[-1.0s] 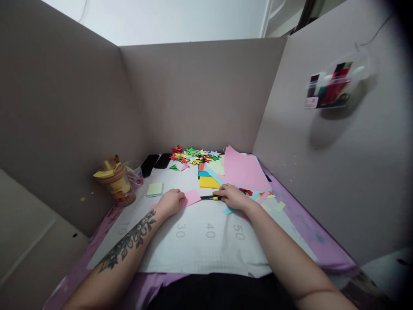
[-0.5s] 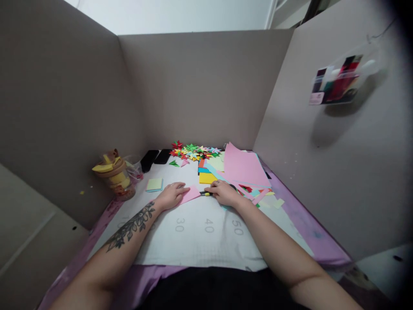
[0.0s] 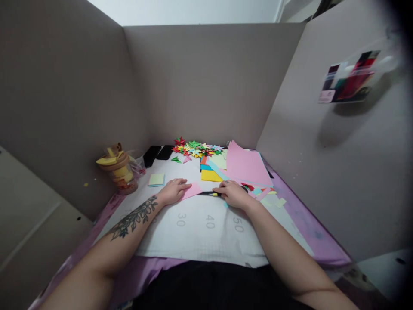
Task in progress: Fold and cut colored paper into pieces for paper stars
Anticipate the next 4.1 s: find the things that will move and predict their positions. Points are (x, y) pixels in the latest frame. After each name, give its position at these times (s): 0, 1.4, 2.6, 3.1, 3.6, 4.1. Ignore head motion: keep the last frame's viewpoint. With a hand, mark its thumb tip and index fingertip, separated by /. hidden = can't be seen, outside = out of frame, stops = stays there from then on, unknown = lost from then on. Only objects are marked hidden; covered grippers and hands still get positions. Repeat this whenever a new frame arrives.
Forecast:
pink paper strip: (186, 193) (180, 195) (176, 196) (177, 197) (177, 196) (181, 195)
black and yellow utility knife: (217, 195) (208, 201) (187, 205) (182, 208) (176, 212) (232, 171)
left hand: (184, 190)/(192, 185) (175, 192)/(183, 188) (175, 193)/(183, 188) (175, 193)/(183, 189) (175, 194)/(183, 188) (176, 192)/(181, 191)
right hand: (222, 194)/(212, 191) (211, 201)/(202, 197) (189, 206)/(183, 204) (185, 210)/(179, 206) (183, 214)/(174, 211) (237, 175)/(233, 168)

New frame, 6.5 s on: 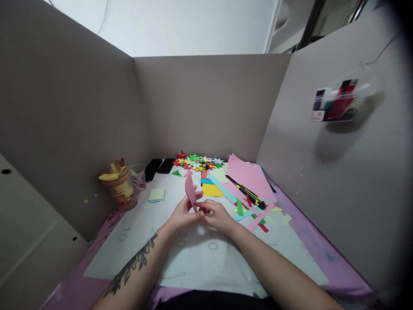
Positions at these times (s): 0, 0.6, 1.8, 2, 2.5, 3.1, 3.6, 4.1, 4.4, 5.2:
pink paper strip: (191, 191) (195, 195) (199, 200) (199, 199) (195, 197) (182, 196) (183, 203) (190, 199) (193, 201) (199, 196)
left hand: (204, 214)/(197, 187) (205, 217)/(202, 191) (206, 226)/(208, 198) (206, 226)/(208, 198) (204, 220)/(204, 193) (175, 186)/(188, 185) (173, 186)/(190, 186) (178, 189)/(200, 195) (181, 190)/(202, 196) (195, 202)/(196, 202)
right hand: (198, 216)/(193, 206) (198, 217)/(194, 209) (200, 215)/(204, 216) (201, 214)/(204, 215) (203, 215)/(204, 213) (200, 215)/(193, 214) (201, 219)/(195, 221) (200, 206)/(199, 207) (200, 205)/(202, 207) (208, 200)/(210, 203)

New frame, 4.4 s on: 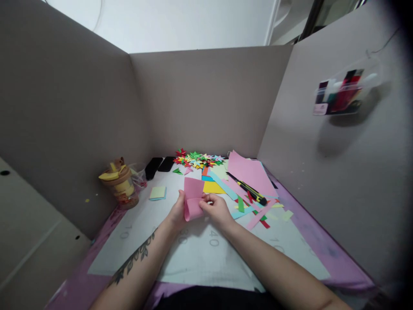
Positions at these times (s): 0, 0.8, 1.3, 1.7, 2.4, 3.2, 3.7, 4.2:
pink paper strip: (194, 199) (200, 193) (200, 193) (200, 196) (201, 193) (199, 197) (198, 190) (201, 189)
left hand: (182, 188)/(203, 193) (195, 199)/(197, 200) (194, 199)/(195, 202) (194, 199)/(194, 200) (194, 196)/(193, 197) (194, 196)/(192, 195) (193, 197)/(192, 193) (199, 200)/(198, 194)
right hand: (200, 202)/(203, 204) (208, 197)/(211, 200) (207, 196)/(209, 192) (206, 198)/(209, 197) (208, 195)/(208, 195) (208, 198)/(206, 197) (206, 199)/(205, 199) (206, 193)/(209, 198)

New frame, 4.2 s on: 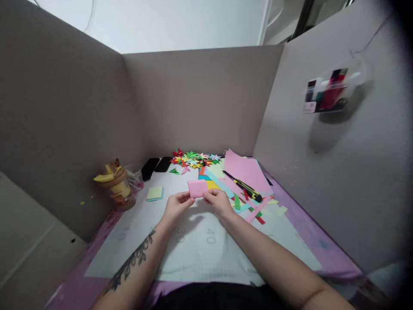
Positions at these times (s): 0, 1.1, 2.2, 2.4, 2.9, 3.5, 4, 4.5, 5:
pink paper strip: (197, 189) (192, 196) stops
left hand: (196, 199)/(195, 194) (189, 195)/(187, 184) (191, 196)/(190, 196) (191, 196)/(191, 196) (193, 197)/(191, 197) (194, 198)/(195, 195) (194, 198)/(194, 196) (193, 198)/(191, 197) (195, 199)/(191, 199)
right hand: (202, 192)/(205, 197) (200, 200)/(202, 204) (200, 201)/(200, 194) (200, 200)/(200, 197) (200, 198)/(200, 199) (200, 199)/(204, 202) (202, 197)/(206, 195) (200, 199)/(200, 198) (197, 199)/(197, 200)

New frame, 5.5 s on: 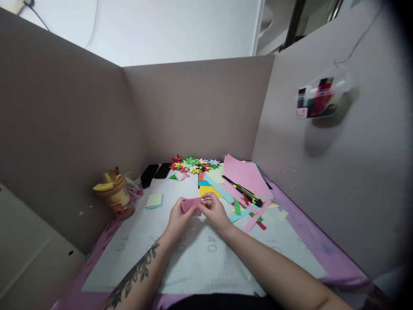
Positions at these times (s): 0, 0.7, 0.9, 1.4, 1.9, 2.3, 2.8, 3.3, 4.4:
pink paper strip: (192, 205) (191, 205) (191, 205) (195, 207) (197, 206) (197, 209) (196, 213) (200, 216) (195, 201)
right hand: (198, 205)/(203, 199) (199, 205)/(196, 199) (198, 205)/(195, 200) (199, 203)/(200, 203) (203, 202)/(203, 200) (203, 209)/(199, 201) (202, 212)/(198, 209) (199, 206)/(203, 208) (200, 201)/(200, 202)

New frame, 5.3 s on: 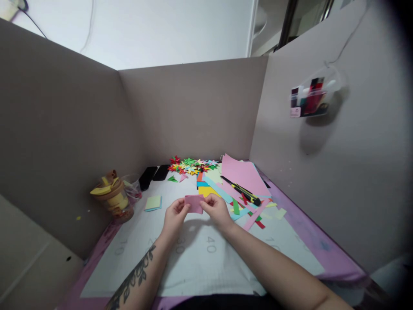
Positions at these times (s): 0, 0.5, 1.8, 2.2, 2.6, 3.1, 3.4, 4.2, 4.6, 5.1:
pink paper strip: (194, 203) (194, 205) (195, 212) (198, 207) (198, 206) (189, 204) (189, 203) (194, 208) (189, 202) (195, 208)
left hand: (191, 205)/(191, 200) (191, 204)/(191, 201) (188, 203)/(188, 204) (192, 208)/(192, 208) (195, 213)/(195, 209) (189, 204)/(187, 202) (189, 204)/(188, 202) (192, 208)/(191, 206) (190, 205)/(186, 200) (193, 213)/(195, 208)
right hand: (201, 202)/(205, 205) (201, 200)/(201, 200) (203, 204)/(201, 207) (205, 200)/(205, 202) (206, 198)/(206, 201) (197, 211)/(198, 207) (199, 207)/(199, 206) (202, 203)/(204, 204) (199, 208)/(200, 207) (201, 207)/(198, 205)

